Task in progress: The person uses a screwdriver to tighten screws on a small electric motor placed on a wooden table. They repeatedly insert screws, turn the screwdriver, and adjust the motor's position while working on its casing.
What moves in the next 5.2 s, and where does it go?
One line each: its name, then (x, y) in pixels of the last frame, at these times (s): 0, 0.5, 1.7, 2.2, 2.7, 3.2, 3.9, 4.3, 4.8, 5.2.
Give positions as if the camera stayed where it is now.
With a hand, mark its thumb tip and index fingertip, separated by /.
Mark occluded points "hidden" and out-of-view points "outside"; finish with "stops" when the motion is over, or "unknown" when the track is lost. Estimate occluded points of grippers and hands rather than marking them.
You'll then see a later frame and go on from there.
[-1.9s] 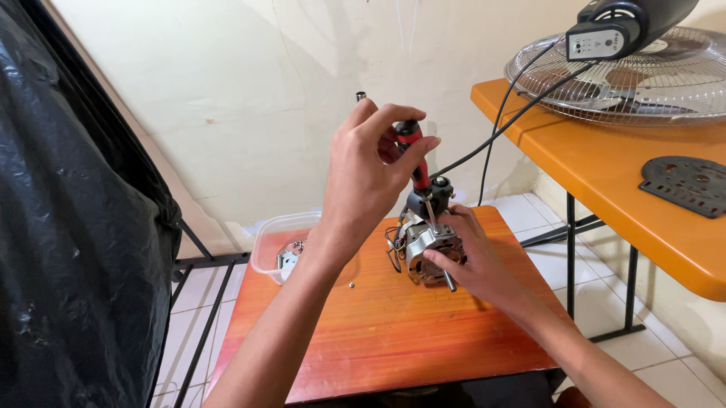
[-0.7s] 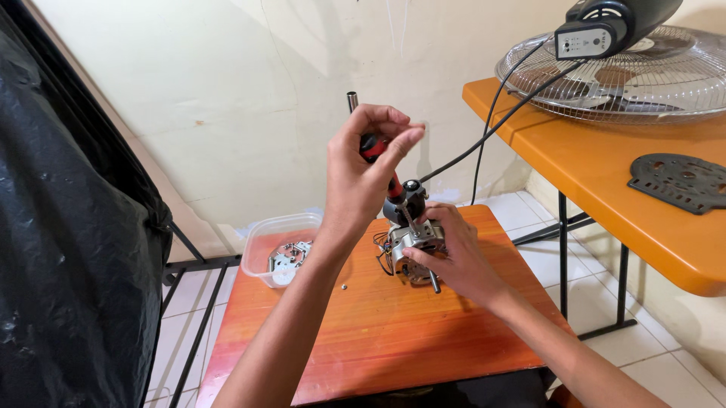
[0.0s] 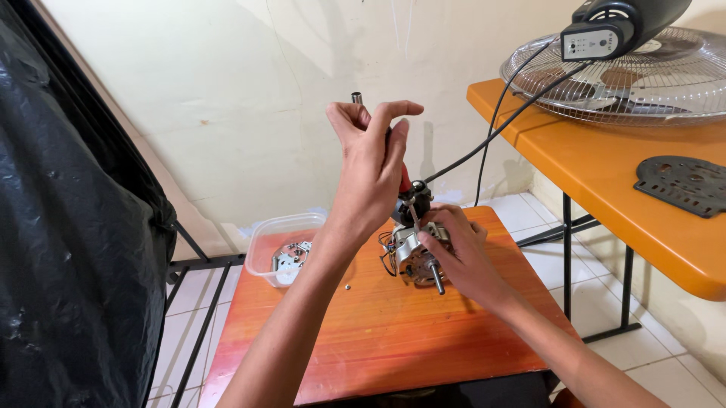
left hand: (408, 123)/(420, 103) (439, 145)/(423, 128) (430, 140)/(424, 127) (424, 138)/(419, 126) (432, 146)/(428, 124) (431, 141)/(400, 139) (412, 143)/(422, 121) (422, 144)/(422, 126) (431, 148)/(420, 134) (412, 147)/(409, 135)
right hand: (422, 235)/(419, 224) (422, 237)/(418, 233) (413, 254)/(417, 231) (413, 254)/(416, 230) (412, 254)/(439, 219) (412, 184)/(401, 178) (419, 171)/(403, 172) (420, 172)/(401, 173) (413, 183)/(402, 176) (412, 226)/(407, 178)

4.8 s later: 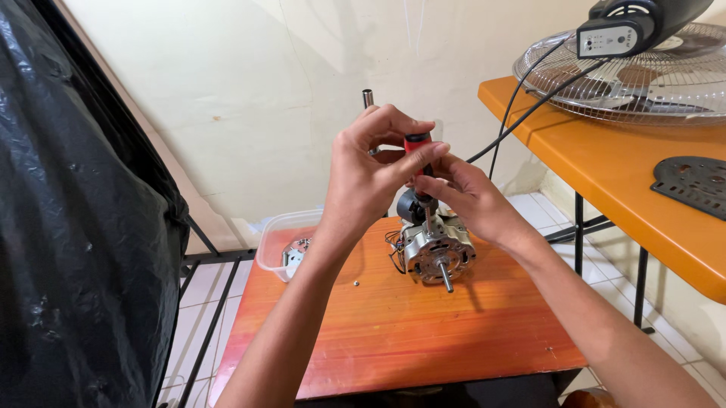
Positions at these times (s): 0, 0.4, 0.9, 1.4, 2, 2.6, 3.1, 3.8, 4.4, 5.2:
red and black screwdriver: (424, 173) (416, 178) (395, 137) (410, 168) (415, 171) (410, 163) (413, 165) (383, 185) (340, 232) (312, 243)
left hand: (441, 145)/(430, 131) (422, 144)/(419, 132) (409, 109)/(417, 134) (407, 108)/(413, 135) (407, 108)/(426, 125) (395, 113)/(407, 144) (408, 108)/(411, 145) (374, 158)/(373, 176) (293, 222)/(303, 228) (311, 258)/(317, 224)
right hand: (422, 180)/(411, 174) (421, 223)/(416, 176) (406, 262)/(427, 207) (405, 255)/(427, 209) (408, 250)/(424, 206) (408, 246)/(422, 208) (410, 246)/(423, 212) (409, 258)/(447, 186) (404, 244)/(403, 223) (369, 224)/(365, 212)

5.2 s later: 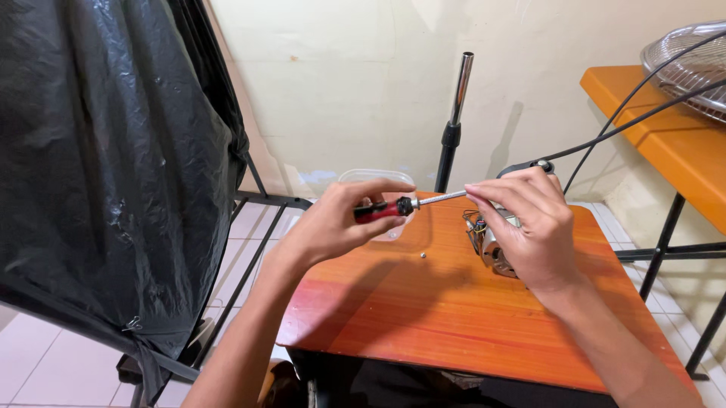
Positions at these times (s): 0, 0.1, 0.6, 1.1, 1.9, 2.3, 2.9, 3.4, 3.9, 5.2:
red and black screwdriver: (404, 206) (400, 214) (376, 196) (385, 203) (463, 185) (497, 205) (499, 204) (502, 204) (511, 207) (502, 207)
small silver screw: (423, 255) (423, 255) (423, 255) (458, 242) (537, 212) (540, 220) (527, 227) stops
left hand: (399, 222)/(411, 188) (406, 233)/(432, 194) (385, 207)/(395, 172) (393, 219)/(402, 185) (475, 202)/(476, 164) (510, 219)/(517, 187) (511, 221)/(516, 187) (515, 220)/(518, 191) (523, 225)/(528, 193) (508, 224)/(514, 194)
right hand: (473, 199)/(475, 185) (463, 204)/(462, 187) (423, 255)/(424, 242) (423, 265)/(421, 260) (554, 214)/(543, 200) (553, 224)/(544, 216) (539, 231)/(532, 224) (547, 228)/(535, 226) (536, 227)/(533, 224) (541, 237)/(534, 229)

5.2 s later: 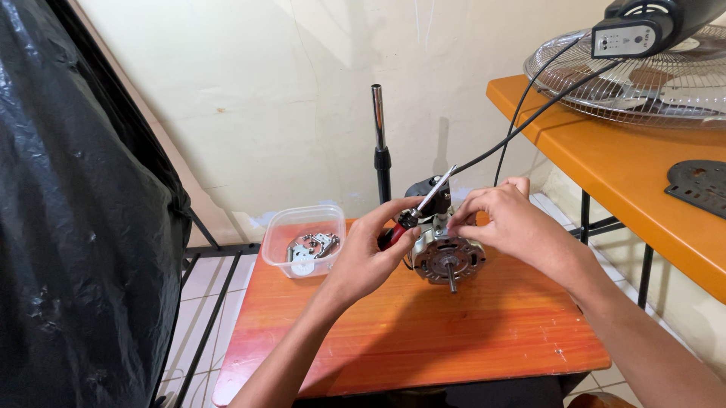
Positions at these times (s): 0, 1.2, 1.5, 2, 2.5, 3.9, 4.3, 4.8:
red and black screwdriver: (411, 216) (367, 200) (345, 204) (297, 208) (295, 209) (301, 210) (311, 205) (334, 217)
small silver screw: (449, 230) (450, 235) (415, 264) hidden hidden hidden hidden hidden
small silver screw: hidden hidden hidden hidden hidden hidden (327, 227) (377, 226)
left hand: (417, 231)/(420, 202) (377, 215)/(382, 184) (354, 217)/(358, 190) (302, 216)/(303, 196) (300, 218)/(302, 199) (306, 215)/(308, 193) (321, 219)/(324, 191) (352, 231)/(355, 202)
right hand: (459, 236)/(454, 228) (444, 245)/(454, 235) (421, 273)/(419, 258) (327, 238)/(320, 232) (338, 241)/(330, 243) (327, 242)/(329, 229) (340, 232)/(334, 224) (390, 236)/(378, 221)

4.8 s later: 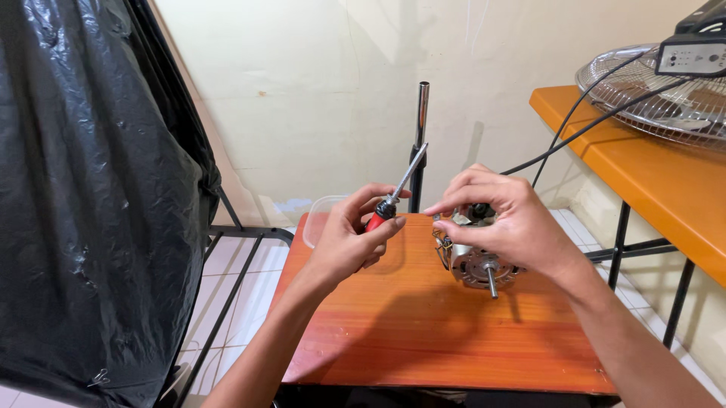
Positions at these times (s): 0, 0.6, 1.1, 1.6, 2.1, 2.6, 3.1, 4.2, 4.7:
red and black screwdriver: (387, 207) (409, 222) (411, 224) (413, 225) (413, 227) (415, 225) (439, 237) (493, 173) (499, 168)
small silver screw: (436, 219) (500, 234) (492, 229) (491, 229) (494, 232) (494, 234) (492, 223) stops
left hand: (405, 222)/(408, 194) (416, 240)/(423, 206) (415, 241)/(427, 208) (414, 245)/(425, 209) (413, 246)/(426, 210) (412, 247)/(428, 210) (431, 258)/(453, 214) (498, 163)/(484, 135) (507, 154)/(492, 129)
right hand: (443, 231)/(433, 215) (510, 243)/(502, 229) (502, 237)/(496, 228) (505, 240)/(496, 231) (504, 244)/(497, 236) (504, 249)/(497, 237) (534, 209)/(519, 191) (500, 232)/(497, 225) (497, 233)/(494, 227)

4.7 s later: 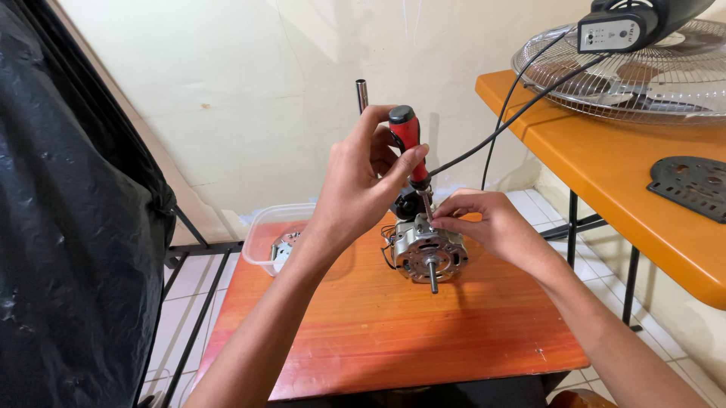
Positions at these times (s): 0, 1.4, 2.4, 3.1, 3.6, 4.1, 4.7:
red and black screwdriver: (416, 165) (437, 164) stops
left hand: (420, 151)/(405, 127) (444, 135)/(442, 92) (448, 127)/(451, 110) (441, 128)/(433, 113) (446, 127)/(454, 108) (445, 121)/(454, 103) (446, 122)/(455, 99)
right hand: (439, 226)/(436, 220) (461, 152)/(446, 126) (427, 170)/(429, 158) (433, 168)/(447, 157) (440, 168)/(435, 143) (433, 176)/(428, 152) (443, 171)/(431, 159)

